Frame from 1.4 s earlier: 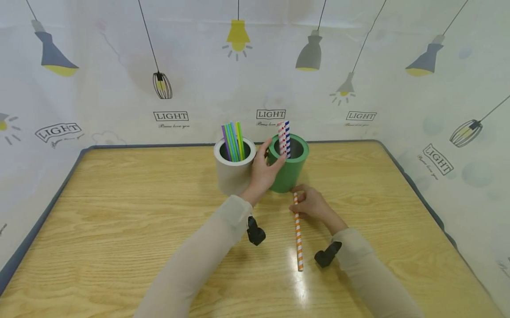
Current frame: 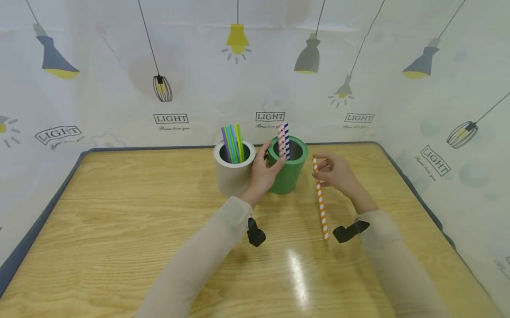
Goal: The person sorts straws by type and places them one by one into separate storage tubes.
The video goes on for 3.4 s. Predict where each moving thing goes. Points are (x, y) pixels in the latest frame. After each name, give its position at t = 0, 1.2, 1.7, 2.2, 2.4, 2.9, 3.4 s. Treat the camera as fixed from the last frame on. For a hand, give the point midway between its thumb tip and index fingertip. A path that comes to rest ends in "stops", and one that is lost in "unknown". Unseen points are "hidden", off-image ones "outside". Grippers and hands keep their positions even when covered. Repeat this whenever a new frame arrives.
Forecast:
orange and white striped straw: (320, 199) (313, 119) (304, 117) (297, 138) (296, 145) (295, 152) (292, 152)
right hand: (311, 163) (316, 87) (306, 85) (295, 109) (293, 118) (293, 128) (290, 130)

